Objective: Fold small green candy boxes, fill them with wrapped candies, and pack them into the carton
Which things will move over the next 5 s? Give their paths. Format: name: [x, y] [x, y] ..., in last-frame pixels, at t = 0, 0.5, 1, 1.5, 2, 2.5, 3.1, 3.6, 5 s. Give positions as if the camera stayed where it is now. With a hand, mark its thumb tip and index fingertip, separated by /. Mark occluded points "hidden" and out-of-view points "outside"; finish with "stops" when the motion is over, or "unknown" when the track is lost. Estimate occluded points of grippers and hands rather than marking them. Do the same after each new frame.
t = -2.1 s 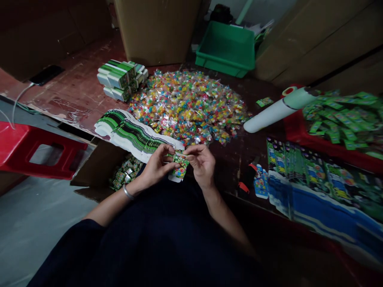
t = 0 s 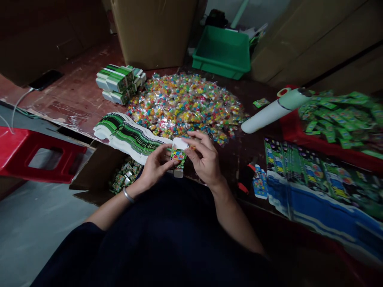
small green candy box: hidden hidden hidden hidden hidden [178, 161] [178, 157] [177, 166] [180, 172]
left hand: [181, 161]/[176, 148] [183, 165]/[174, 151] [181, 163]/[172, 148] [182, 166]/[181, 145] [181, 161]/[174, 147] [140, 167]/[140, 162] [174, 160]/[170, 165] [180, 167]/[186, 157] [183, 169]/[180, 160]
right hand: [185, 148]/[183, 143] [184, 152]/[186, 150] [179, 153]/[182, 151] [184, 148]/[187, 155] [176, 167]/[177, 143] [186, 165]/[187, 146] [189, 162]/[185, 162] [176, 177]/[179, 154] [186, 158]/[185, 161]

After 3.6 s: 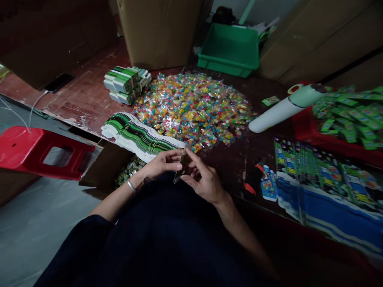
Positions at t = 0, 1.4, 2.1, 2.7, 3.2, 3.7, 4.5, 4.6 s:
small green candy box: [181, 165] [184, 171] [184, 169] [182, 170] [181, 156] [185, 156] [184, 160] [184, 160]
clear packet of colorful candies: hidden hidden hidden [199, 147] [210, 141] [191, 151] hidden hidden
left hand: [184, 165]/[190, 156] [187, 168]/[184, 159] [185, 169]/[184, 153] [182, 165]/[173, 158] [184, 163]/[180, 158] [184, 162]/[184, 158] [188, 165]/[182, 153] [188, 165]/[179, 151]
right hand: [180, 176]/[183, 153] [190, 157]/[189, 160] [188, 155]/[191, 159] [198, 146]/[201, 147] [216, 138]/[215, 142] [196, 148]/[194, 154] [190, 153]/[191, 153] [191, 151]/[192, 150]

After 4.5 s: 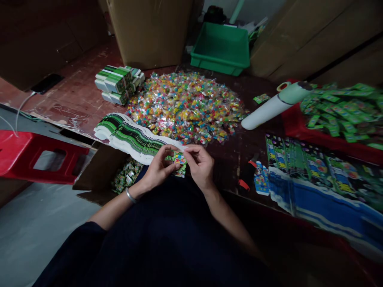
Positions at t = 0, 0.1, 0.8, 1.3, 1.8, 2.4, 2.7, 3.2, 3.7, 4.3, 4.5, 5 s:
small green candy box: hidden hidden hidden [178, 156] [174, 154] [182, 174] [183, 164] [177, 173] [178, 167] [177, 173] [173, 167] [166, 150]
left hand: [183, 164]/[176, 152] [183, 164]/[174, 150] [178, 164]/[178, 151] [148, 162]/[149, 152] [173, 150]/[177, 154] [185, 180]/[192, 171] [179, 165]/[182, 160] [177, 171]/[181, 160] [182, 169]/[176, 157] [180, 167]/[181, 160] [173, 161]/[163, 155] [166, 158]/[164, 152]
right hand: [184, 152]/[185, 152] [185, 150]/[187, 148] [185, 150]/[180, 154] [177, 173]/[175, 163] [180, 175]/[175, 170] [190, 171]/[201, 166] [183, 163]/[187, 165] [184, 160]/[186, 161] [181, 160]/[187, 160] [190, 158]/[184, 160] [191, 147]/[187, 143] [191, 144]/[192, 144]

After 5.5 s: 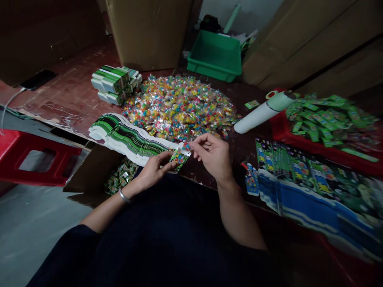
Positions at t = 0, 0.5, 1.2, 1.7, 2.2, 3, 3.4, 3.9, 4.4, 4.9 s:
small green candy box: hidden hidden hidden hidden [173, 158] [172, 154] [171, 165] [177, 161] [175, 167] [174, 166]
left hand: [178, 163]/[179, 159] [179, 162]/[178, 158] [179, 161]/[171, 151] [175, 162]/[171, 147] [142, 162]/[147, 154] [170, 148]/[174, 154] [175, 171]/[183, 163] [177, 160]/[173, 151] [179, 166]/[175, 156] [175, 166]/[171, 152]
right hand: [187, 141]/[194, 146] [184, 143]/[186, 148] [182, 152]/[185, 149] [178, 149]/[182, 152] [172, 169]/[173, 154] [179, 176]/[172, 174] [174, 174]/[177, 158] [180, 159]/[180, 159] [182, 156]/[181, 156] [177, 153]/[181, 154]

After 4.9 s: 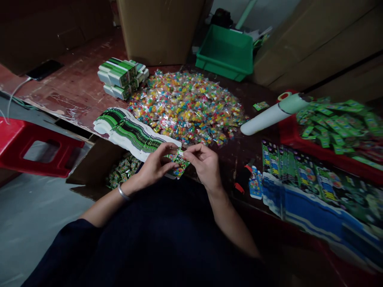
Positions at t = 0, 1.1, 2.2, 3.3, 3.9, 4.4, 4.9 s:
small green candy box: [179, 164] [175, 148] [180, 157] [181, 158] hidden hidden hidden
left hand: [180, 164]/[176, 150] [173, 157]/[169, 143] [181, 162]/[178, 146] [179, 162]/[177, 147] [142, 157]/[146, 149] [170, 153]/[165, 156] [177, 159]/[182, 151]
right hand: [183, 151]/[187, 153] [199, 144]/[199, 138] [183, 155]/[183, 157] [183, 149]/[186, 151] [173, 170]/[174, 154] [185, 163]/[182, 162] [176, 174]/[180, 150]

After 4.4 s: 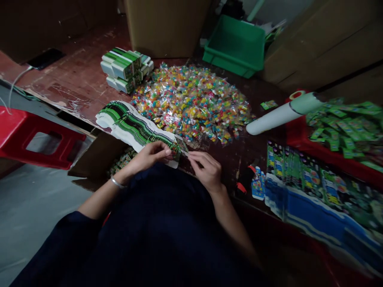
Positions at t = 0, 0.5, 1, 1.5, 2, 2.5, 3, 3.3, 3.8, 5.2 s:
small green candy box: [180, 148] [179, 159] [184, 155] [181, 162] [181, 165] [182, 163] [178, 161] [187, 157] [176, 148] [182, 157]
left hand: [173, 149]/[169, 153] [181, 156]/[186, 149] [184, 154]/[183, 153] [185, 160]/[184, 145] [185, 162]/[180, 152] [183, 162]/[180, 150] [180, 157]/[175, 151] [181, 157]/[176, 144] [177, 153]/[176, 149] [185, 162]/[181, 150]
right hand: [189, 160]/[185, 159] [179, 172]/[184, 147] [186, 158]/[189, 154] [188, 154]/[188, 148] [190, 155]/[191, 153] [187, 149]/[190, 152] [206, 144]/[206, 138] [224, 136]/[229, 131] [207, 140]/[207, 141] [189, 152]/[190, 152]

